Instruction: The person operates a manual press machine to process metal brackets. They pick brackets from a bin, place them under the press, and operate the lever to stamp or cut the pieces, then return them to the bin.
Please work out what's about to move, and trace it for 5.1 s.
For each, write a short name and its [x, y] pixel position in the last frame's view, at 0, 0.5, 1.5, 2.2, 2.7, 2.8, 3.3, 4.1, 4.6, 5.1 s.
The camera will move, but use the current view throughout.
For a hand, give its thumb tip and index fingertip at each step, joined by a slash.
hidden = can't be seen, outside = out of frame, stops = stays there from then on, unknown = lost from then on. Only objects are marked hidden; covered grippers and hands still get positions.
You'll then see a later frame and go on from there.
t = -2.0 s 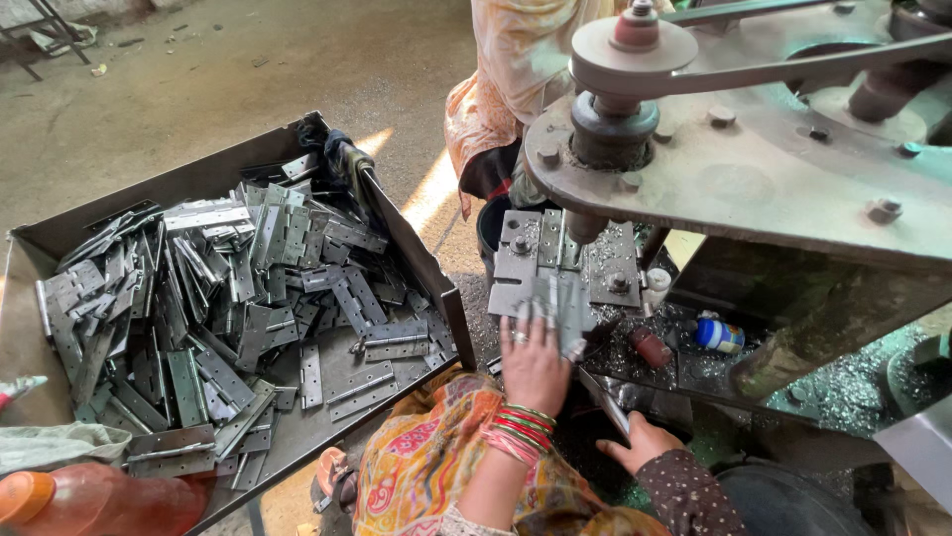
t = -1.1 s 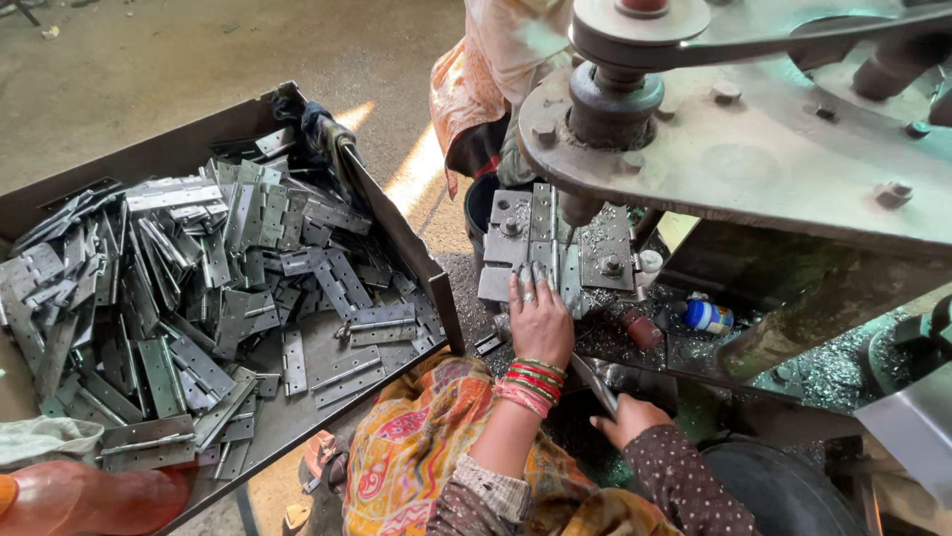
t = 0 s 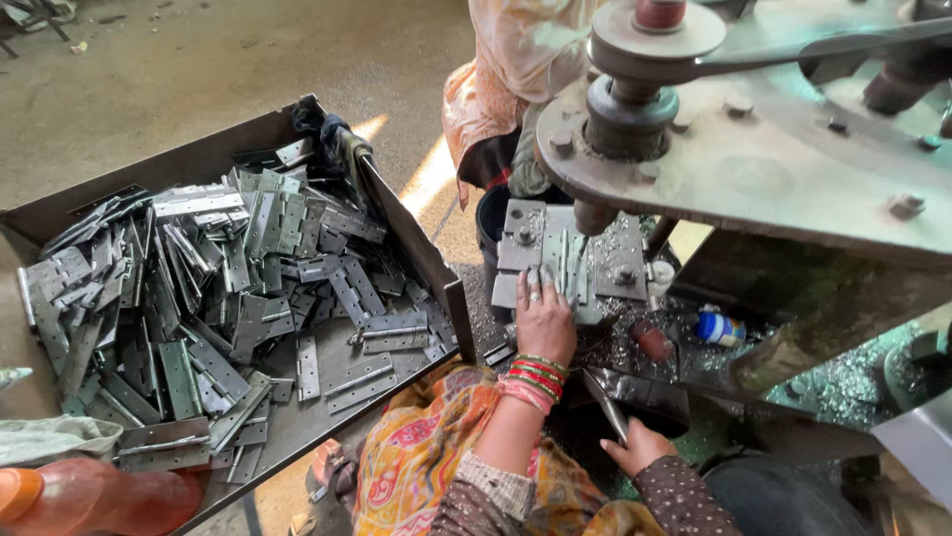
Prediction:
steel hinge bracket: [564, 264] [565, 258] [564, 226] [578, 317] [548, 281] [549, 275] [570, 276] [564, 261] [565, 245] [567, 228]
left hand: [561, 301]/[549, 281] [559, 303]/[552, 289] [564, 260]/[557, 250] [572, 345]/[572, 331] [563, 303]/[558, 280] [557, 304]/[537, 276] [577, 311]/[562, 286] [564, 294]/[554, 278] [563, 277]/[560, 266] [562, 263]/[559, 259]
right hand: [601, 437]/[628, 430] [592, 444]/[615, 437] [597, 439]/[617, 430] [626, 387]/[642, 379] [617, 399]/[634, 389] [616, 400]/[635, 390] [609, 414]/[632, 398] [598, 444]/[622, 438] [596, 436]/[622, 420] [600, 435]/[623, 431]

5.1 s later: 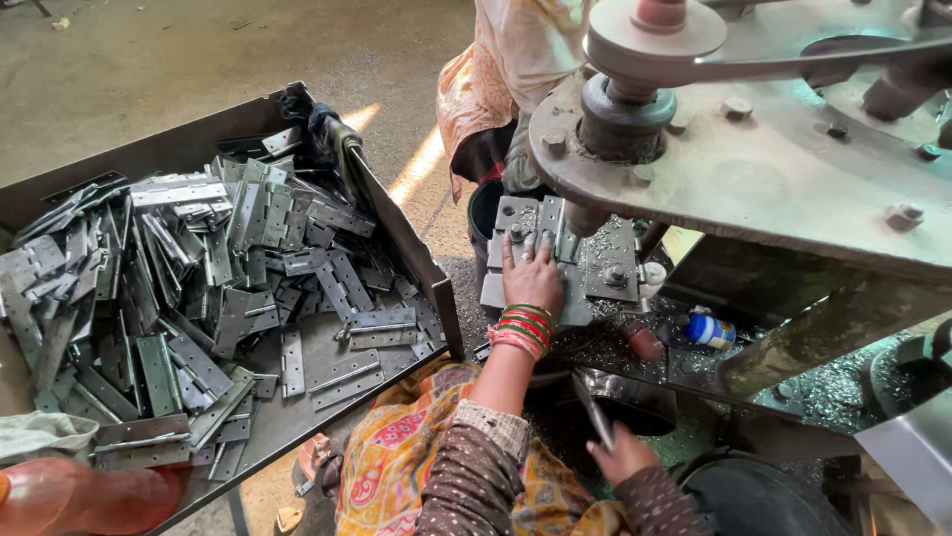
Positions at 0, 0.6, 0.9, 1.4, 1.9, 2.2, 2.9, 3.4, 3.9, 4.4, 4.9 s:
metal press lever handle: [597, 417] [621, 404] [621, 402] [616, 406] [606, 412] [605, 409] [597, 417] [605, 397] [605, 392] [604, 403] [596, 418]
steel hinge bracket: [558, 231] [557, 225] [557, 225] [557, 225] [557, 225] [557, 225] [559, 215] [558, 204] hidden hidden hidden
steel hinge bracket: [382, 328] [382, 328] [388, 313] [370, 320] [520, 277] [560, 298] [559, 278] [559, 261] [562, 249] [563, 238] [559, 229]
left hand: [553, 268]/[549, 263] [412, 332]/[393, 301] [379, 309]/[382, 284] [348, 325]/[351, 307] [534, 309]/[500, 270] [578, 334]/[549, 307] [562, 305]/[550, 285] [552, 296]/[546, 272] [561, 289]/[554, 283] [554, 282]/[551, 275] [549, 262]/[546, 263]
right hand: [589, 441]/[612, 437] [618, 415]/[641, 401] [619, 418]/[635, 409] [611, 419]/[626, 415] [597, 424]/[620, 409] [595, 425]/[618, 405] [594, 441]/[618, 426] [594, 423]/[623, 414] [595, 422]/[626, 414] [593, 428]/[623, 415] [585, 438]/[609, 427]

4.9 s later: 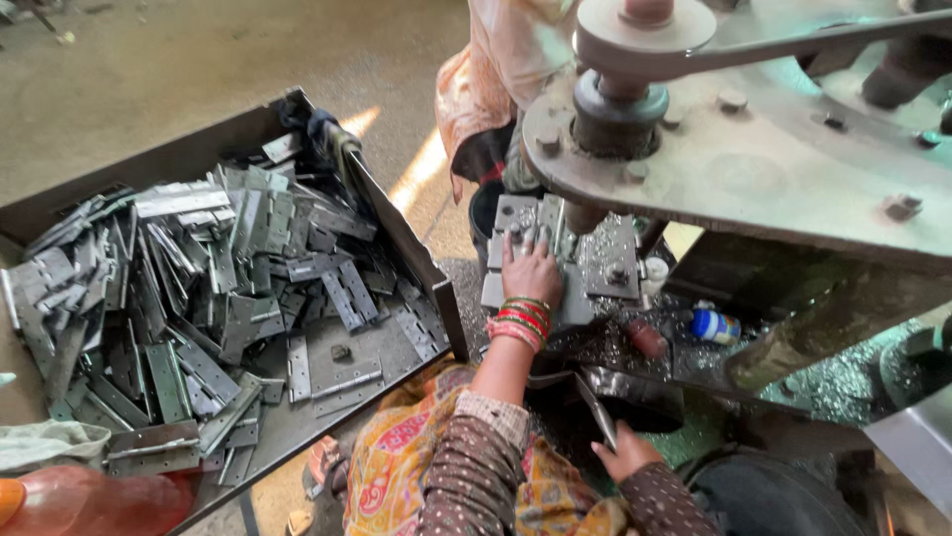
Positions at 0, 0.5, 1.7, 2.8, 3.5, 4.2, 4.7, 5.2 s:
metal press lever handle: [601, 418] [598, 392] [597, 390] [596, 395] [596, 403] [595, 422] [595, 409] [608, 399]
steel hinge bracket: [559, 231] [561, 304] [558, 304] [558, 281] [554, 276] [550, 261] [557, 243] [558, 226]
left hand: [550, 264]/[547, 265] [563, 352]/[558, 334] [545, 305]/[540, 296] [565, 322]/[549, 301] [557, 308]/[542, 289] [557, 287]/[540, 268] [555, 276]/[548, 261] [553, 264]/[548, 250]
right hand: [591, 439]/[615, 427] [610, 395]/[636, 381] [603, 401]/[624, 389] [605, 410]/[624, 402] [589, 432]/[615, 415] [588, 439]/[610, 426] [588, 436]/[614, 420] [594, 427]/[626, 417]

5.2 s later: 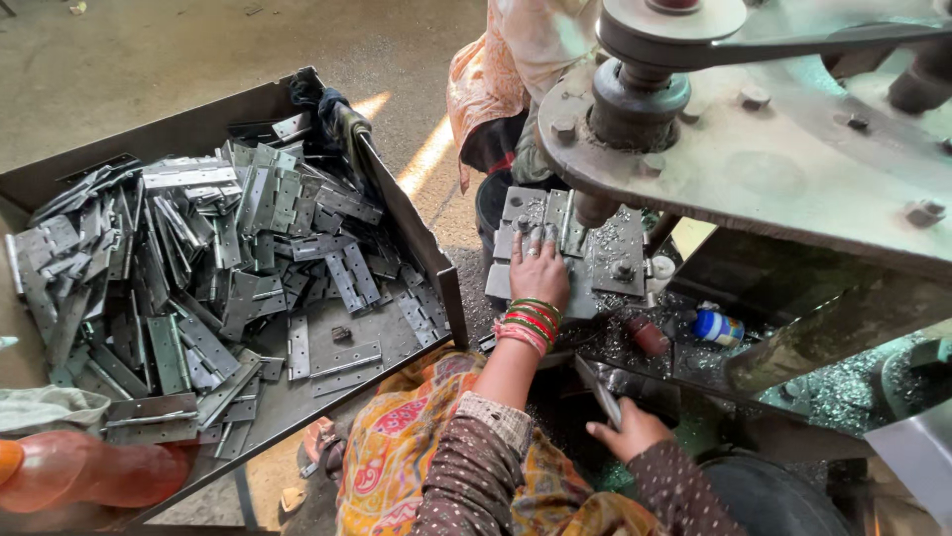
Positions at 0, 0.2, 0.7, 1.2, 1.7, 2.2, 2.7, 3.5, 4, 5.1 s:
metal press lever handle: [605, 400] [597, 422] [621, 409] [618, 409] [608, 407] [596, 409] [597, 407] [599, 400] [591, 413] [594, 415]
steel hinge bracket: [345, 368] [345, 368] [345, 368] [345, 368] [357, 351] [465, 307] [555, 296] [554, 280] [552, 266] [558, 236]
left hand: [558, 263]/[554, 248] [556, 261]/[554, 244] [385, 337]/[358, 323] [317, 357]/[295, 348] [342, 337]/[331, 332] [424, 304]/[420, 295] [551, 332]/[540, 306] [546, 314]/[540, 300] [548, 302]/[541, 291] [545, 264]/[544, 264]
right hand: [590, 428]/[622, 419] [587, 442]/[614, 428] [611, 427]/[633, 433] [603, 430]/[622, 431] [593, 428]/[614, 429] [583, 429]/[610, 410] [584, 430]/[613, 423] [586, 429]/[616, 420] [584, 439]/[613, 423] [582, 434]/[608, 432]

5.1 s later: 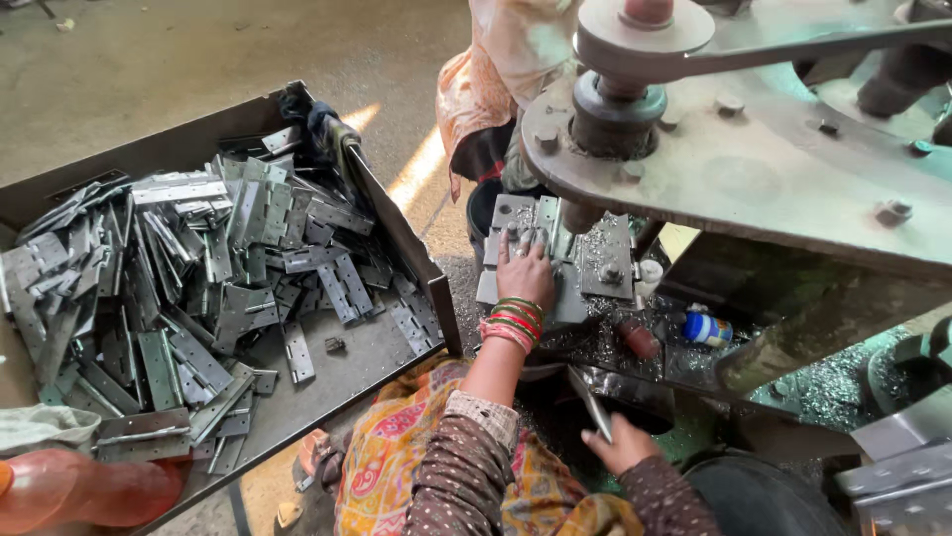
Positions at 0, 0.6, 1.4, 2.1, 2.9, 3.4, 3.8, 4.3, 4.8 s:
metal press lever handle: [595, 409] [594, 382] [593, 384] [594, 406] [597, 409] [591, 405] [591, 410] [596, 398] [636, 403]
steel hinge bracket: [555, 232] [583, 321] [536, 272] [557, 275] [558, 281] [550, 253] [557, 243] [557, 222] [549, 221]
left hand: [543, 261]/[542, 260] [558, 332]/[558, 326] [537, 298]/[511, 264] [569, 316]/[550, 290] [564, 307]/[548, 291] [548, 296]/[543, 283] [556, 270]/[549, 254] [555, 265]/[552, 266] [482, 313]/[475, 288]
right hand: [584, 428]/[609, 426] [593, 384]/[610, 376] [592, 394]/[611, 391] [583, 428]/[607, 408] [588, 431]/[616, 419] [580, 434]/[606, 417] [583, 432]/[608, 418] [588, 426]/[618, 418] [619, 422]/[646, 418]

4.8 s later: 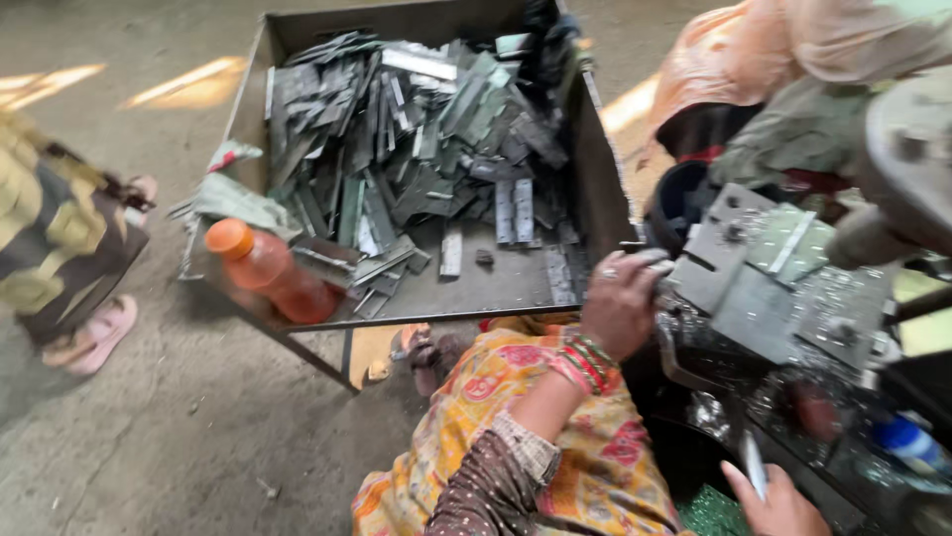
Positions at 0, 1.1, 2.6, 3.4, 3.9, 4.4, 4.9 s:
metal press lever handle: [753, 460] [683, 421] [726, 445] [771, 441] [771, 441] [771, 441] [741, 416]
steel hinge bracket: [451, 250] [415, 254] [449, 290] [755, 459] [723, 450] [714, 414] [730, 300]
left hand: [653, 295]/[659, 267] [428, 277]/[404, 258] [436, 310]/[430, 288] [682, 478]/[704, 426] [683, 455]/[701, 439] [674, 414]/[685, 389] [683, 364]/[672, 315]
right hand: [725, 468]/[755, 480] [670, 428]/[706, 437] [718, 469]/[753, 467] [775, 462]/[772, 436] [766, 467]/[762, 441] [789, 452]/[765, 420] [709, 436]/[743, 434]

